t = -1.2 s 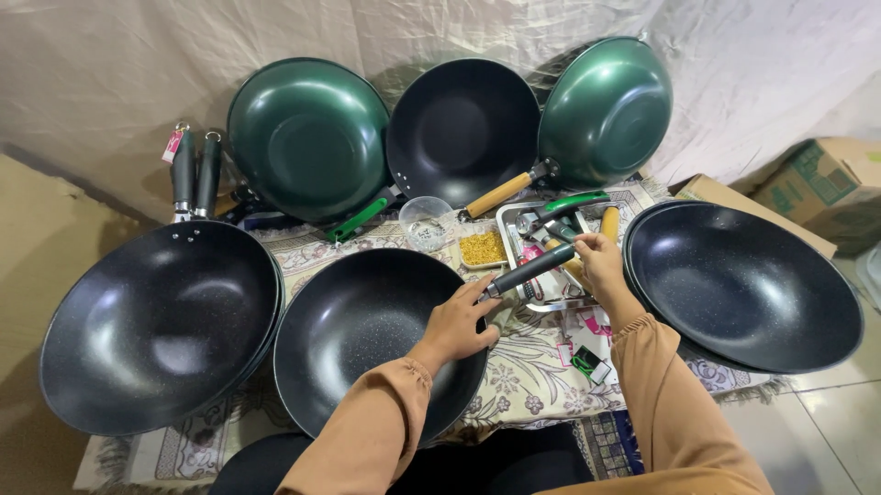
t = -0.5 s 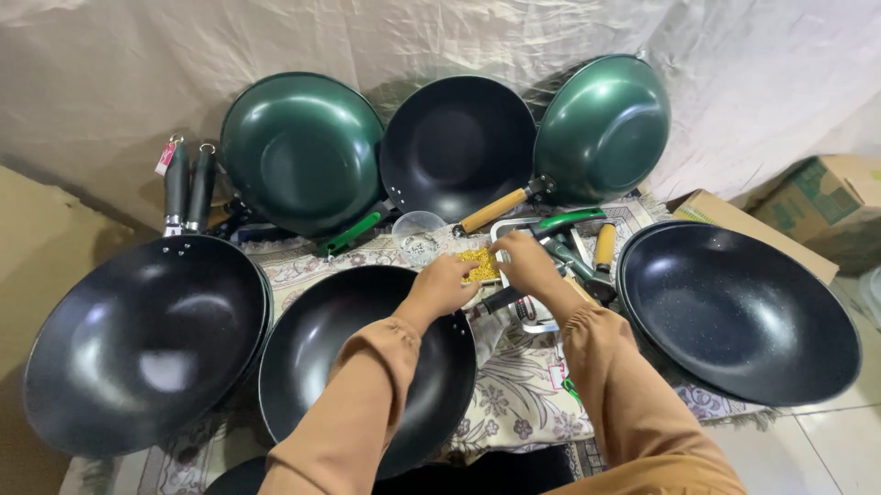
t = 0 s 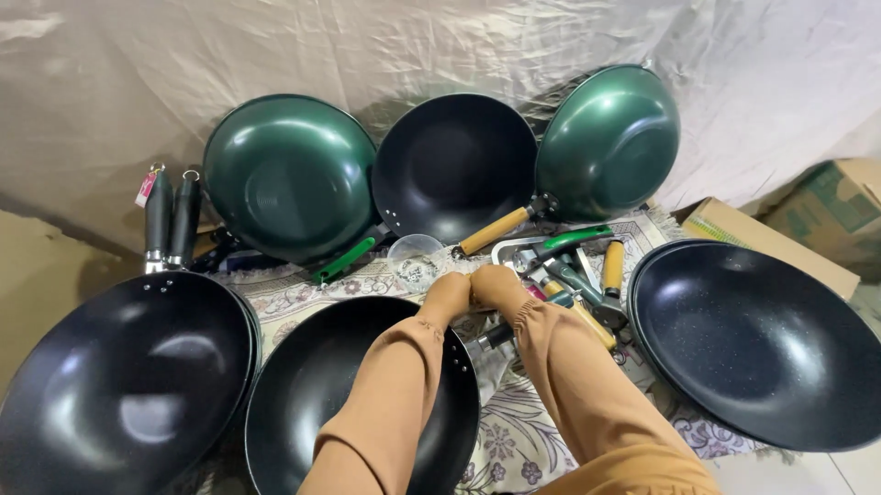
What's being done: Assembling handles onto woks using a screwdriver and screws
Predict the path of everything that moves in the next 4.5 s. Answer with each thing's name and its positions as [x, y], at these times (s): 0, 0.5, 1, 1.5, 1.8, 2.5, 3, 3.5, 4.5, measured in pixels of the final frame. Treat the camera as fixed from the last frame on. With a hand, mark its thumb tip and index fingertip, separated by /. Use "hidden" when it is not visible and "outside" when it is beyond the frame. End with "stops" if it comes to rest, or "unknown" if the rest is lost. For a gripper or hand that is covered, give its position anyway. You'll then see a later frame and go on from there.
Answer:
small gold safety pin: hidden hidden [473, 250] [478, 251] [479, 247] [455, 303] [443, 308] [439, 301] [468, 331]
left hand: [467, 295]/[461, 296] [467, 283]/[464, 286] [467, 260]/[471, 258] [474, 257]/[477, 255] [473, 253]/[476, 247] [455, 296]/[454, 289] [441, 305]/[441, 300] [429, 301]/[436, 297] [476, 346]/[480, 333]
right hand: [479, 291]/[484, 291] [478, 294]/[480, 284] [480, 260]/[480, 256] [481, 254]/[482, 252] [494, 256]/[485, 220] [464, 317]/[462, 270] [478, 332]/[476, 299] [505, 326]/[496, 301] [478, 350]/[466, 319]

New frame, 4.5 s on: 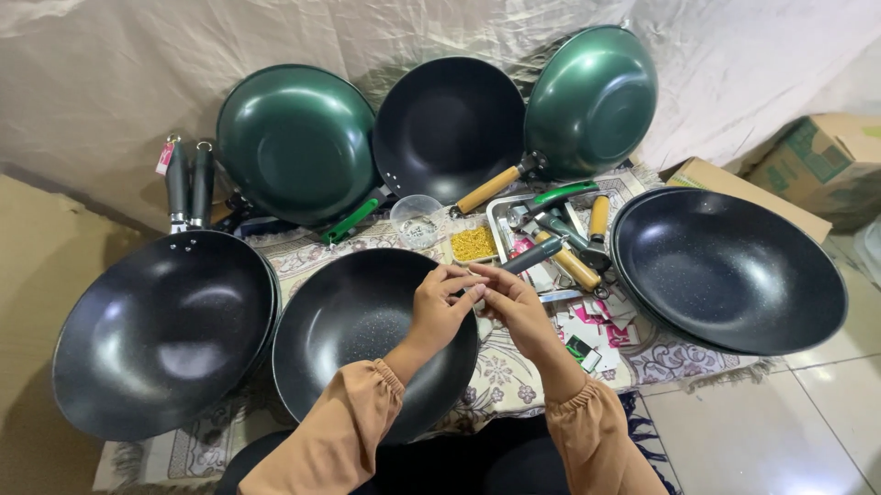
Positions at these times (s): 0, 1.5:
left hand: [482, 288]/[485, 276] [532, 286]/[529, 292]
right hand: [484, 292]/[472, 265] [541, 267]/[544, 273]

